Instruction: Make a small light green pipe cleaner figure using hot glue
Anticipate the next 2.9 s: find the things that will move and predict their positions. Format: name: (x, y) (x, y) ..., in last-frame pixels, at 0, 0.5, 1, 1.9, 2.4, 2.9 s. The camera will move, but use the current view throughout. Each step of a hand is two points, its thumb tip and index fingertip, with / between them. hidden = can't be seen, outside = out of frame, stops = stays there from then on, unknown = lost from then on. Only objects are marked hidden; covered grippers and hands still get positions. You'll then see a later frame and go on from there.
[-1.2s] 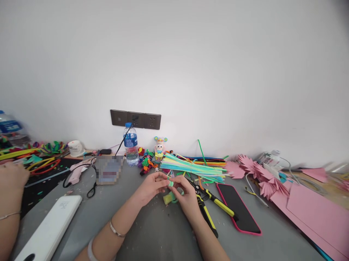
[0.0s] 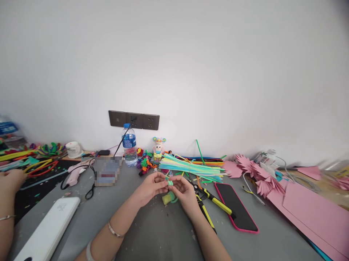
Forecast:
small light green pipe cleaner coil: (170, 183) (178, 176) (177, 177) (173, 181) stops
yellow and light green pipe cleaner figure body: (168, 197) (169, 197) (167, 180) (167, 183) (169, 183) (170, 182)
left hand: (169, 181)/(165, 179) (172, 201)/(167, 198) (170, 183)/(170, 180) (168, 187)/(173, 183) (170, 187)/(173, 187) (172, 188)/(171, 183)
right hand: (170, 186)/(171, 180) (177, 179)/(178, 175) (176, 179)/(177, 174) (173, 182)/(173, 179) (176, 180)/(174, 178) (177, 179)/(175, 180)

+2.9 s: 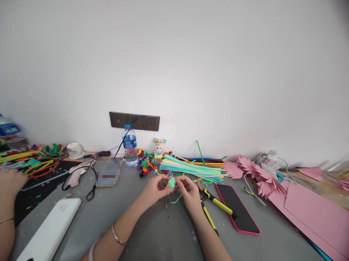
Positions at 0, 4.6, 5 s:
small light green pipe cleaner coil: (174, 182) hidden (167, 191)
yellow and light green pipe cleaner figure body: (171, 183) (154, 167) (159, 168)
pink hot glue gun: (77, 174) (166, 167) (188, 190)
left hand: (173, 190)/(172, 185) (158, 168)/(157, 165) (160, 171)/(159, 169)
right hand: (177, 181)/(176, 181) (164, 176)/(157, 182) (186, 193)/(174, 192)

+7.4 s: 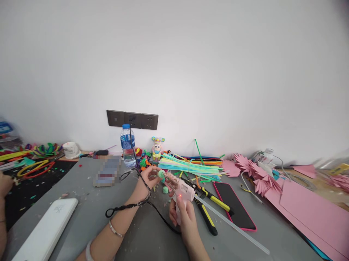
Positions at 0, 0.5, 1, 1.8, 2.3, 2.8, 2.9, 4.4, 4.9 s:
pink hot glue gun: (182, 191) (181, 190) (180, 191) (179, 192) (183, 191) (180, 191) (180, 191) (84, 163) (79, 176)
right hand: (179, 195)/(170, 201) (177, 195)/(168, 200) (175, 196)/(167, 202) (173, 198)/(168, 206) (176, 196)/(173, 211) (174, 197)/(171, 209) (174, 197)/(171, 209) (85, 179)/(89, 160) (81, 182)/(84, 170)

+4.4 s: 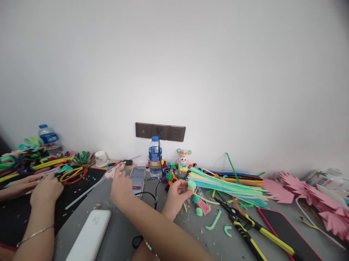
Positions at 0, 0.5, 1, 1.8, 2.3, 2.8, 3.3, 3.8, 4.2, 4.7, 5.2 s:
small light green pipe cleaner coil: hidden hidden hidden (208, 202) (218, 195) (210, 198) (202, 215) (202, 207) (209, 198) stops
yellow and light green pipe cleaner figure body: hidden hidden (186, 181) (192, 185) (196, 188) (197, 190) (191, 184) (192, 185) (195, 187) (199, 190) (199, 190)
pink hot glue gun: (115, 172) (111, 185) (116, 185) stops
right hand: (116, 189)/(119, 169) (113, 192)/(115, 179) (191, 208)/(190, 215) (204, 202)/(201, 199) (214, 194)/(212, 194) (216, 196)/(210, 192) (200, 211)/(200, 211) (203, 211)/(196, 204) (208, 200)/(203, 196) (212, 196)/(208, 196) (211, 198)/(207, 200)

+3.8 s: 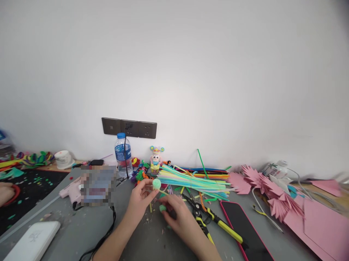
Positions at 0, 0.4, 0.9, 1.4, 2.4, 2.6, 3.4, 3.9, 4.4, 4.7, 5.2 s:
small light green pipe cleaner coil: (162, 208) (168, 198) (169, 197) (168, 199) (169, 197) (170, 198) (171, 198) (171, 198) (175, 194) stops
yellow and light green pipe cleaner figure body: (156, 185) (158, 187) (162, 190) (161, 190) (164, 193) (165, 195) (165, 194) (165, 194) (163, 192) (164, 191) (167, 195)
left hand: (158, 190)/(155, 185) (161, 191)/(159, 187) (164, 195)/(163, 189) (165, 194)/(162, 189) (167, 198)/(165, 194) (169, 200)/(167, 196) (168, 199)/(166, 195) (168, 199)/(166, 195) (167, 198)/(164, 193) (166, 196)/(164, 192) (167, 199)/(167, 193)
right hand: (166, 211)/(159, 205) (168, 200)/(166, 196) (171, 196)/(171, 196) (171, 198)/(169, 199) (168, 199)/(169, 197) (167, 200)/(172, 200) (169, 198)/(171, 197) (170, 199)/(171, 198) (173, 196)/(175, 192) (176, 195)/(177, 191) (176, 194)/(175, 190)

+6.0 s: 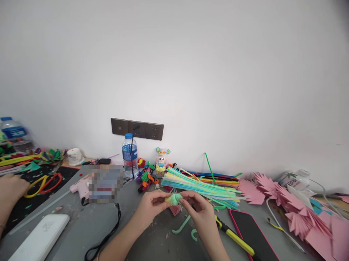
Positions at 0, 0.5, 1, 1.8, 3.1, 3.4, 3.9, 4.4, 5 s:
small light green pipe cleaner coil: (178, 197) (178, 197) (179, 197) (175, 188) (170, 183) (167, 181) (167, 180) (170, 185) (170, 187)
yellow and light green pipe cleaner figure body: (172, 199) (173, 199) (173, 200) (170, 193) (166, 187) (165, 187) (163, 184) (166, 188) (166, 189)
yellow and black pliers: (222, 228) (222, 228) (222, 228) (222, 228) (200, 227) (213, 248) stops
left hand: (174, 203)/(175, 196) (174, 204)/(174, 198) (173, 205)/(171, 199) (169, 197)/(168, 190) (166, 193)/(164, 185) (166, 192)/(165, 186) (163, 189)/(163, 184) (164, 193)/(163, 187) (163, 193)/(162, 188)
right hand: (181, 198)/(181, 197) (179, 199)/(179, 199) (181, 199)/(179, 195) (255, 242)/(251, 230) (200, 233)/(205, 216) (189, 204)/(193, 196) (180, 178)/(176, 176) (173, 186)/(172, 185) (172, 187)/(172, 188)

